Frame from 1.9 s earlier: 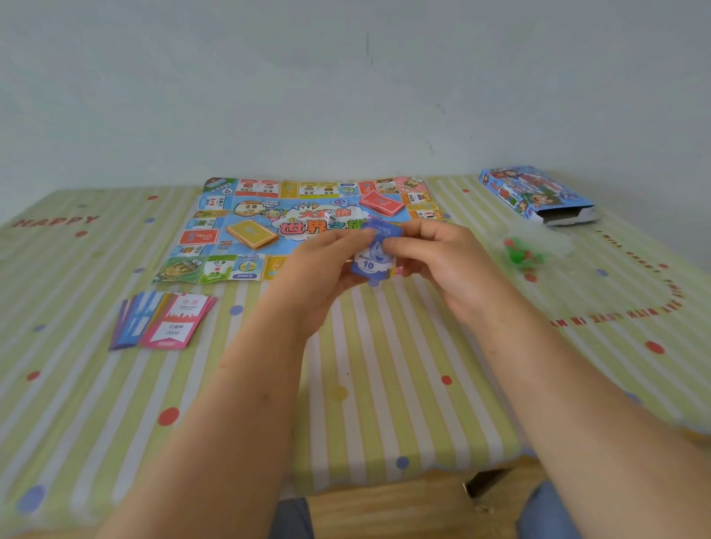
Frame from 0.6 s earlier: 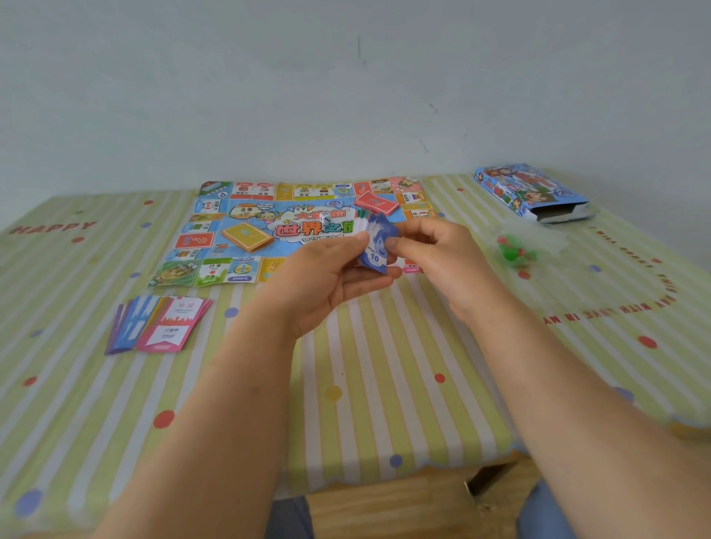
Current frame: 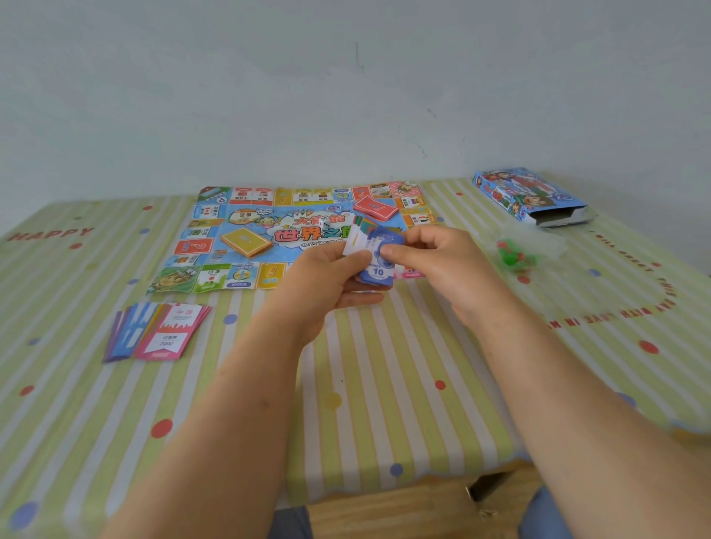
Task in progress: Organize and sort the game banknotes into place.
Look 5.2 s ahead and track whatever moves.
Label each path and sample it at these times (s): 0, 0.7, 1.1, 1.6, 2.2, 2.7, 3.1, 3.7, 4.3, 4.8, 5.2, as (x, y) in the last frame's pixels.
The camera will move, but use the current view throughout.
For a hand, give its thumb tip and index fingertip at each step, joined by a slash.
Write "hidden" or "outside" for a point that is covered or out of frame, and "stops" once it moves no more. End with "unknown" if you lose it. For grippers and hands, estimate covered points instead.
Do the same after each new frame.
stack of mixed game banknotes: (361, 244) (352, 240) (345, 237) (346, 239) (348, 245) (311, 235) (257, 227) (272, 236) (321, 253) (333, 249) (331, 246)
blue 10 banknotes: (381, 258) (381, 260) (380, 265) (381, 267) (373, 277) (363, 276) (307, 307) (303, 314) (308, 320) stops
reddish-brown 50 banknotes: hidden hidden hidden hidden hidden (322, 238) (270, 231) (283, 240) (332, 261) (346, 264) (350, 263)
left hand: (368, 254)/(381, 254) (365, 255)/(370, 249) (367, 251)/(362, 247) (365, 254)/(360, 248) (352, 262)/(359, 269) (332, 248)/(326, 247) (281, 238)/(278, 241) (292, 244)/(289, 246) (339, 266)/(336, 260) (337, 257)/(346, 259) (338, 253)/(344, 253)
right hand: (382, 248)/(387, 250) (382, 255)/(386, 250) (384, 264)/(385, 242) (383, 264)/(384, 253) (377, 271)/(373, 263) (375, 265)/(374, 263) (323, 291)/(321, 285) (321, 295)/(316, 279) (347, 242)/(348, 240) (352, 248)/(352, 246) (355, 253)/(351, 248)

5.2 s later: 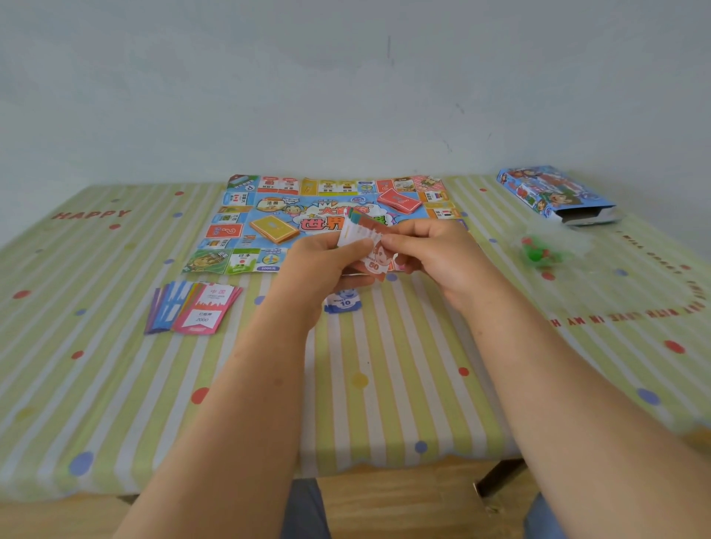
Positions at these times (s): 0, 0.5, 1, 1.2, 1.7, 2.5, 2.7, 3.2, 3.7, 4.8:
stack of mixed game banknotes: (360, 235) (356, 232) (350, 233) (343, 227) (338, 227) (353, 231) (353, 231) (345, 233) (346, 234) (409, 248)
reddish-brown 50 banknotes: (378, 251) (380, 252) (382, 253) (380, 252) (377, 252) (378, 265) (378, 265) (390, 287) (389, 290) (398, 295)
teal 100 banknotes: hidden hidden hidden (352, 229) (347, 234) (351, 238) (352, 239) (355, 242) (356, 243) (419, 257)
left hand: (367, 241)/(372, 242) (370, 242)/(370, 242) (362, 242)/(362, 242) (359, 241)/(357, 239) (346, 236)/(349, 233) (350, 248)/(348, 257) (350, 246)/(348, 259) (342, 240)/(338, 247) (348, 237)/(351, 241) (413, 247)/(425, 252)
right hand: (383, 242)/(380, 237) (382, 244)/(381, 234) (385, 245)/(384, 237) (386, 245)/(385, 238) (387, 244)/(385, 237) (381, 255)/(372, 240) (381, 255)/(373, 242) (394, 275)/(384, 263) (387, 278)/(378, 261) (424, 250)/(428, 235)

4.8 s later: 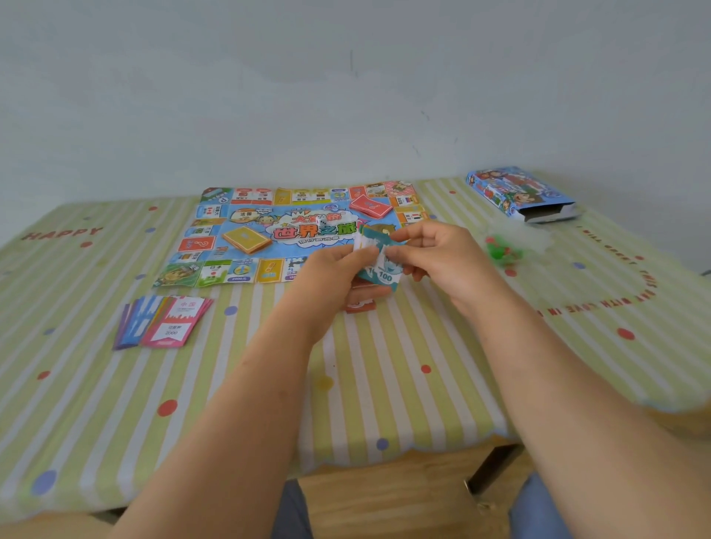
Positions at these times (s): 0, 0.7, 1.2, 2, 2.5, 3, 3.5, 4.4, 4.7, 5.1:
stack of mixed game banknotes: (372, 252) (364, 250) (352, 247) (346, 240) (347, 242) (343, 238) (374, 243) (338, 239) (346, 241) (355, 245)
teal 100 banknotes: (382, 260) (381, 261) (381, 264) (380, 264) (381, 264) (389, 260) (395, 276) (402, 291) stops
yellow banknotes: hidden hidden (351, 243) (343, 242) (347, 246) (347, 241) (378, 246) (341, 243) (349, 244) (358, 249)
left hand: (375, 251)/(387, 255) (368, 253)/(378, 255) (373, 257)/(369, 253) (366, 249)/(362, 248) (367, 256)/(365, 251) (358, 247)/(356, 251) (377, 250)/(382, 264) (358, 247)/(354, 248) (366, 247)/(362, 248) (362, 243)/(368, 247)
right hand: (387, 253)/(391, 239) (387, 253)/(390, 252) (383, 257)/(385, 240) (387, 259)/(388, 249) (385, 258)/(384, 239) (396, 257)/(396, 251) (398, 272)/(391, 258) (406, 280)/(399, 276) (405, 277)/(395, 270) (404, 271)/(399, 258)

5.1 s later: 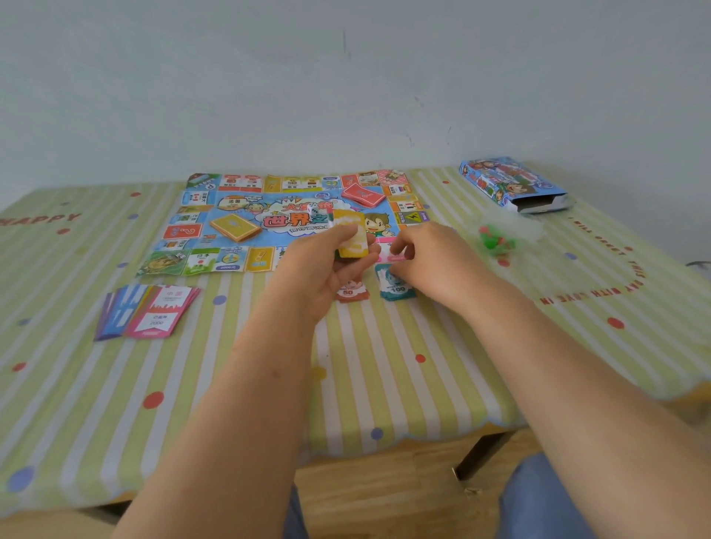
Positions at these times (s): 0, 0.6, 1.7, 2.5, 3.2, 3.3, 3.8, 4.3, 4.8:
stack of mixed game banknotes: (349, 233) (374, 236) (366, 233) (365, 231) (369, 231) stops
yellow banknotes: (351, 237) (377, 236) (388, 237) (393, 238) (400, 238) (407, 235) (448, 269) (441, 276) (436, 279)
purple 500 banknotes: hidden hidden hidden (370, 230) (373, 231) (377, 233) stops
left hand: (355, 231)/(362, 235) (366, 242)/(383, 244) (370, 233)/(381, 236) (376, 231)/(387, 236) (380, 229)/(390, 235) (379, 229)/(390, 233) (378, 232)/(387, 231) stops
right hand: (398, 260)/(392, 248) (401, 227)/(402, 224) (397, 241)/(404, 245) (399, 242)/(401, 242) (402, 240)/(407, 239) (410, 239)/(414, 236) (449, 271)/(453, 265) (444, 273)/(445, 271) (441, 232)/(427, 225)

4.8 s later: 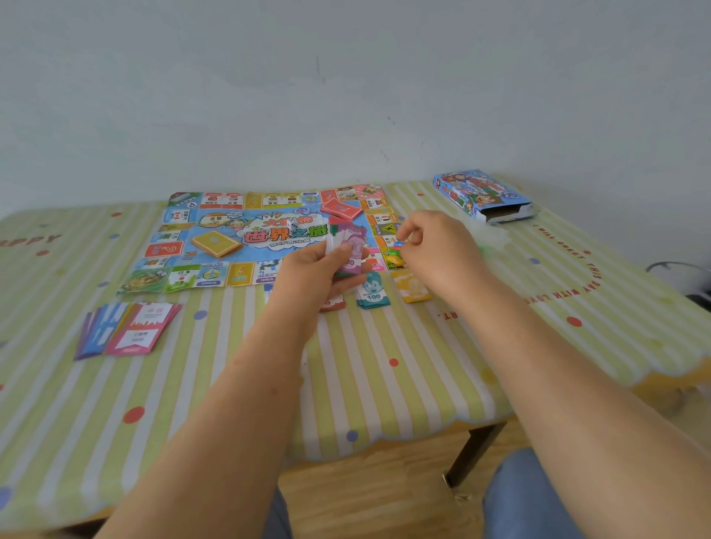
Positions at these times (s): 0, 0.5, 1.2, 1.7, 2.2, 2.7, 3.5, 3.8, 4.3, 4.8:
stack of mixed game banknotes: (347, 247) (345, 247) (340, 243) (333, 242) (328, 240) (323, 238) (266, 235) (250, 244) (253, 251) (274, 252)
purple 500 banknotes: (350, 250) (351, 251) (359, 254) (360, 254) (360, 256) (356, 258) (297, 309) (279, 346) stops
green 1000 banknotes: hidden hidden (339, 234) (335, 240) (331, 243) (327, 241) (273, 240) (257, 248) (260, 256) (281, 257)
left hand: (350, 245)/(357, 246) (353, 249)/(359, 250) (351, 247)/(361, 248) (353, 249)/(351, 246) (345, 246)/(345, 241) (336, 244)/(338, 239) (276, 238)/(275, 235) (261, 248)/(260, 246) (262, 254)/(261, 252) (287, 255)/(283, 253)
right hand: (412, 243)/(399, 237) (370, 233)/(369, 233) (366, 246)/(366, 242) (366, 251)/(364, 247) (367, 250)/(365, 246) (360, 254)/(364, 248) (300, 304)/(309, 292) (281, 339)/(290, 327) (278, 342)/(284, 315) (309, 261)/(315, 266)

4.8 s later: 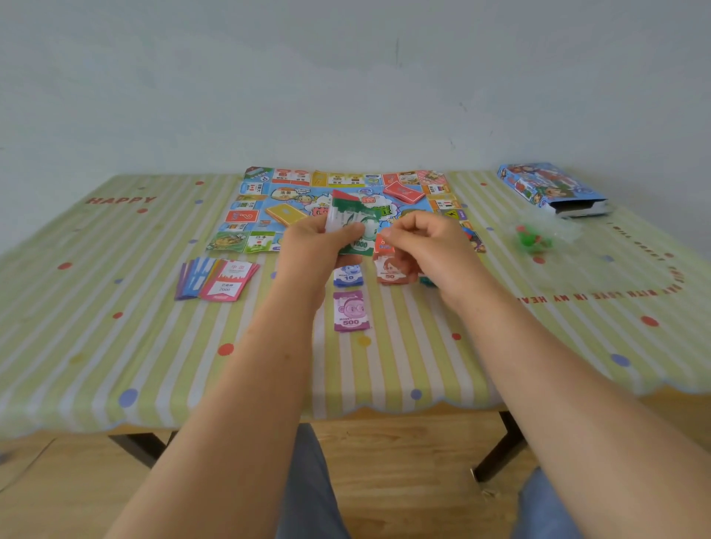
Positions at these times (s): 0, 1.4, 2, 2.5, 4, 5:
stack of mixed game banknotes: (352, 222) (368, 228) (365, 226) (361, 223) (362, 219) (382, 237)
green 1000 banknotes: (358, 228) (382, 241) (384, 241) (385, 242) (388, 241) (406, 283)
left hand: (363, 226)/(360, 224) (378, 238)/(383, 237) (376, 233)/(383, 233) (370, 231)/(376, 230) (375, 229)/(382, 229) (383, 242)/(392, 255)
right hand: (384, 234)/(388, 239) (390, 239)/(390, 241) (391, 238)/(390, 239) (393, 239)/(393, 245) (392, 239)/(395, 239) (410, 281)/(411, 272)

